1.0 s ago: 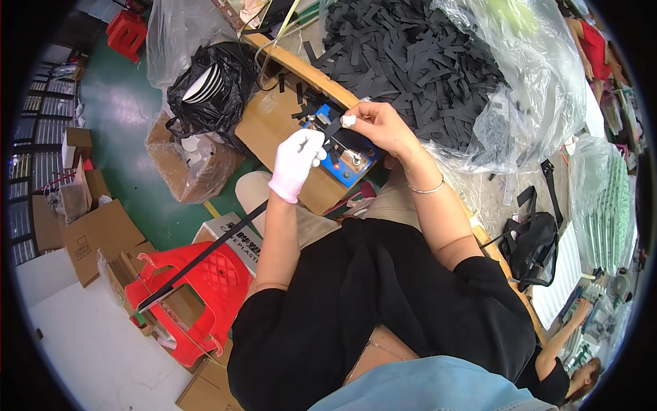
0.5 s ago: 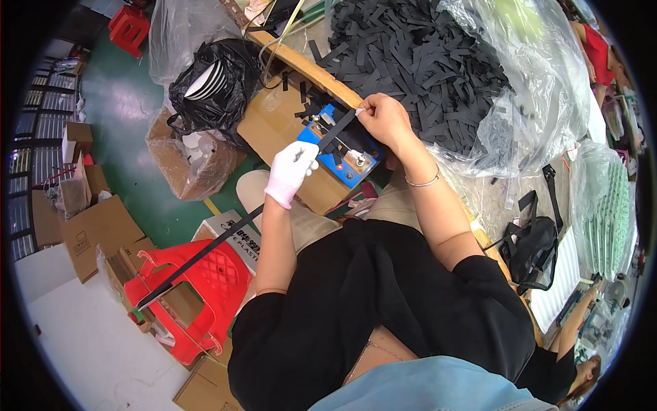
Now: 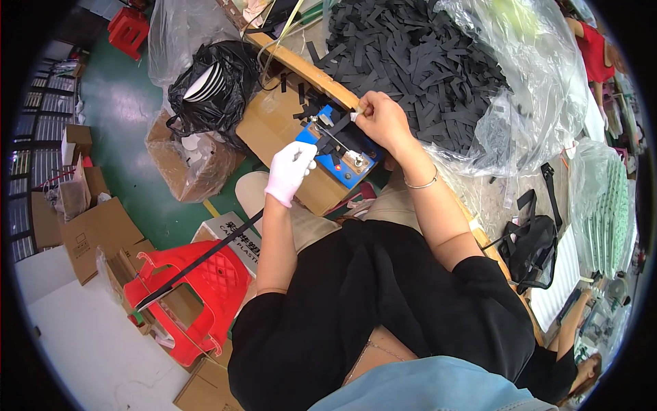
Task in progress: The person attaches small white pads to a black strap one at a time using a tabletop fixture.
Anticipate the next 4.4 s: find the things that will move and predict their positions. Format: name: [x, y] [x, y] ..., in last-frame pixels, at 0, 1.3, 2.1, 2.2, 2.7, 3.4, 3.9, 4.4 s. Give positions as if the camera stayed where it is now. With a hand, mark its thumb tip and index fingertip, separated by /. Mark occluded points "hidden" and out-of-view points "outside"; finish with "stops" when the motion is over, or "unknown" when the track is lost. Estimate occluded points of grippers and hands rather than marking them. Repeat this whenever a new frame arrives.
long black strap: [319, 145] [312, 156] [306, 160] [307, 161] [306, 170] [307, 169] [328, 145] [338, 141]
short black strap piece: [345, 120] [371, 89] hidden hidden hidden hidden hidden hidden
small bunch of black strap offcuts: hidden [351, 132] [351, 132] [351, 132] [349, 125] [362, 108] hidden hidden
left hand: [313, 151]/[315, 154] [305, 156]/[307, 163] [295, 164]/[301, 171] [296, 164]/[302, 171] [295, 174]/[301, 178] [298, 172]/[304, 177] [320, 151]/[324, 149] [331, 147]/[334, 146]
right hand: [362, 116]/[367, 113] [390, 88]/[392, 82] [394, 149]/[370, 149] [393, 149]/[369, 148] [371, 134]/[346, 139] [410, 114]/[380, 101] [378, 125]/[374, 122] [364, 127]/[363, 126]

